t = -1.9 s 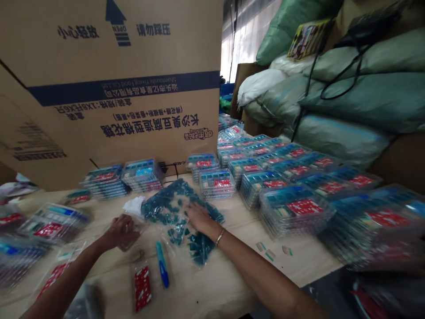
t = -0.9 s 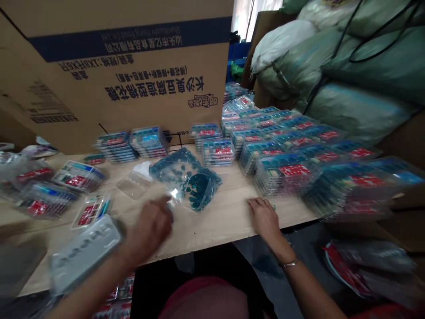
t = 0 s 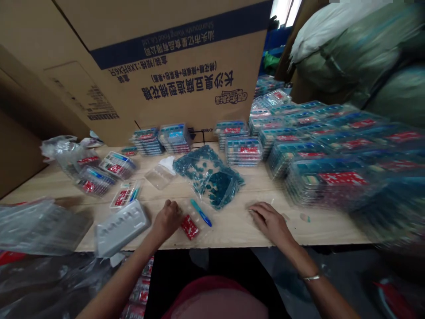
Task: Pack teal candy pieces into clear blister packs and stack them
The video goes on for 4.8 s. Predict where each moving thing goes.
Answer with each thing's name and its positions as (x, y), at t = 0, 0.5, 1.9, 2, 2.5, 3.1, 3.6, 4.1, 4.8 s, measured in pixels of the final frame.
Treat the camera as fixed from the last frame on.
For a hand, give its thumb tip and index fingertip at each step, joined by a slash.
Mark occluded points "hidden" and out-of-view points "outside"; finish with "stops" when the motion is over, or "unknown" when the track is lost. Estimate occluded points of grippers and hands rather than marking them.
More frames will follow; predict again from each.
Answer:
clear blister pack with red dotted item and blue pen: (193, 222) (204, 245) (214, 264) (214, 264) (175, 224) (171, 224) stops
small bunch of striped pieces: hidden (187, 236) (187, 245) (187, 245) (158, 231) (185, 235) (187, 241) (186, 249) (172, 245)
left hand: (180, 214)/(179, 211) (185, 231)/(182, 234) (186, 247)/(179, 243) (187, 248)/(181, 242) (166, 224)/(159, 223) (185, 240)/(182, 240) (186, 245)/(184, 246) (187, 253)/(184, 252) (172, 246)/(173, 239)
right hand: (252, 212)/(247, 210) (212, 234)/(206, 235) (187, 255)/(190, 248) (189, 253)/(192, 250) (188, 224)/(186, 225) (186, 234)/(182, 233) (187, 241)/(182, 240) (186, 244)/(191, 244) (184, 217)/(182, 218)

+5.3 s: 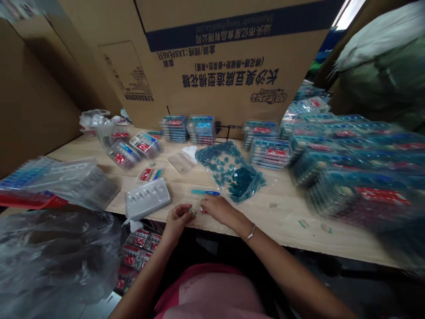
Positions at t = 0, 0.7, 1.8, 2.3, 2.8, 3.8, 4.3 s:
right hand: (205, 208)/(204, 210) (199, 208)/(204, 212) (196, 208)/(196, 209) (194, 209)/(193, 213) (197, 210)/(193, 211) (196, 208)/(193, 208) (197, 211)/(195, 214)

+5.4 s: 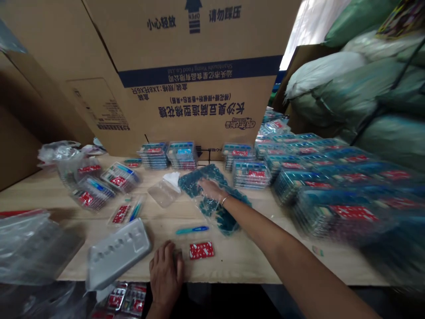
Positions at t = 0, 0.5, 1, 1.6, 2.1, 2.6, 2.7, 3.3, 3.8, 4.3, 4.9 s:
clear bag of teal candy pieces: (226, 213) (225, 214) (223, 213) (223, 213) (231, 209) (224, 202) (221, 200) (223, 193) stops
handful of teal candy pieces: hidden hidden hidden hidden (231, 200) (227, 190) (227, 191) (272, 206) (278, 229) (270, 226) (271, 221)
left hand: (176, 254)/(175, 246) (204, 243)/(194, 221) (206, 197)/(193, 188) (201, 192)/(201, 195) (217, 197)/(217, 197) (213, 186)/(214, 185) (212, 185)/(211, 183) (251, 236)/(253, 228) (239, 242)/(238, 242) (239, 235)/(244, 238) (239, 220)/(246, 217)
right hand: (202, 192)/(198, 190) (232, 217)/(220, 211) (201, 193)/(200, 181) (214, 207)/(207, 202) (228, 203)/(223, 198) (220, 194)/(218, 189) (220, 194)/(218, 190) (267, 193)/(265, 196) (266, 213)/(265, 213) (261, 215)/(252, 211) (269, 232)/(260, 226)

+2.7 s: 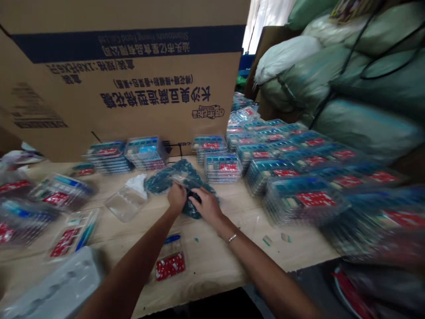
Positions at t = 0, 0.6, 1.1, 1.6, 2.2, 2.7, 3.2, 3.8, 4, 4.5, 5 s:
handful of teal candy pieces: (194, 196) (239, 207) (245, 231) (235, 228) (237, 223) (238, 228) stops
teal square candy piece: hidden hidden hidden (221, 220) (220, 216) (222, 227) (226, 249) stops
teal square candy piece: hidden hidden hidden hidden hidden hidden (224, 219) (222, 217) (220, 217) (217, 252) (220, 254)
left hand: (183, 186)/(182, 184) (224, 240)/(225, 231) (212, 248)/(212, 248) (212, 241)/(217, 244) (212, 222)/(219, 218) (222, 231)/(222, 225) (220, 254)/(225, 250) (214, 259)/(221, 256) (213, 259)/(220, 250) (212, 254)/(216, 246) (221, 258)/(225, 251)
right hand: (190, 197)/(187, 192) (237, 191)/(236, 193) (237, 214)/(237, 211) (233, 216)/(224, 211) (241, 233)/(232, 228) (223, 229)/(219, 222) (228, 253)/(224, 248) (225, 223)/(221, 224) (220, 219)/(215, 219) (220, 264)/(219, 268) (247, 239)/(245, 233)

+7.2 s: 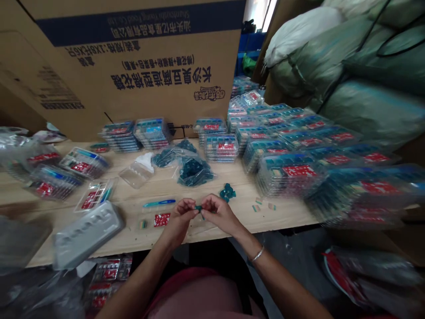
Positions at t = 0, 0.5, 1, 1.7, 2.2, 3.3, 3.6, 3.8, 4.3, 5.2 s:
clear blister pack with red dotted item and blue pen: (158, 214) (158, 214) (158, 214) (158, 214) (158, 214) (158, 214) (158, 214) (158, 214) (172, 217) (172, 220)
narrow clear blister insert: (199, 225) (193, 223) (205, 215) (203, 217) (194, 222) (208, 235) (206, 235) (206, 234) (214, 241) (168, 211)
teal square candy piece: (219, 211) (219, 211) (219, 211) (219, 211) (219, 211) (219, 211) (219, 211) (222, 230) (233, 228) hidden
teal square candy piece: (212, 213) (212, 213) (212, 213) (212, 213) (212, 213) (212, 213) (212, 213) (214, 232) hidden hidden
teal square candy piece: hidden hidden (204, 216) (204, 216) (204, 216) (204, 216) (204, 216) (205, 235) (191, 226) (167, 212)
teal square candy piece: (199, 207) (198, 213) (197, 218) (197, 218) (197, 218) (197, 218) (197, 218) (197, 237) (183, 228) (158, 213)
teal square candy piece: hidden hidden (225, 202) (194, 240) (189, 221) (192, 239) (192, 239) (192, 238) (204, 248) (153, 212)
left hand: (199, 212)/(193, 204) (188, 225)/(195, 219) (197, 220)/(200, 214) (192, 240)/(190, 250) (189, 236)/(192, 241) (188, 252)/(190, 252) (187, 248)/(190, 250) (189, 247)/(191, 250) (175, 249)/(170, 227) (152, 226)/(152, 223)
right hand: (201, 212)/(202, 208) (197, 222)/(196, 224) (224, 207)/(222, 205) (197, 250)/(197, 247) (194, 223)/(192, 224) (192, 202)/(191, 205) (226, 207)/(223, 209) (226, 231)/(216, 223) (223, 246)/(203, 240) (172, 212)/(161, 202)

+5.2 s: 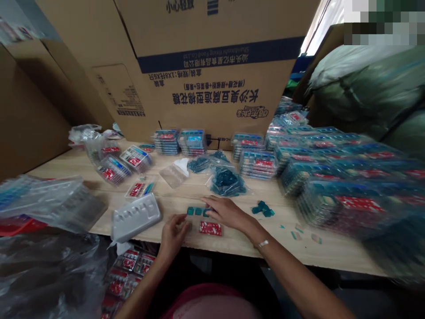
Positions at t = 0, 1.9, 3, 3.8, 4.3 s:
clear blister pack with red dotted item and blue pen: (207, 222) (260, 154) stops
empty clear plastic tray: (173, 175) (173, 175) (173, 175) (181, 187) (185, 187)
stack of whitish molded trays: (136, 217) (136, 217) (136, 217) (136, 214) (110, 216)
right hand: (209, 214)/(200, 203) (255, 166)/(255, 156) (212, 227)/(207, 218) (181, 197)/(183, 200) (183, 197)/(185, 200)

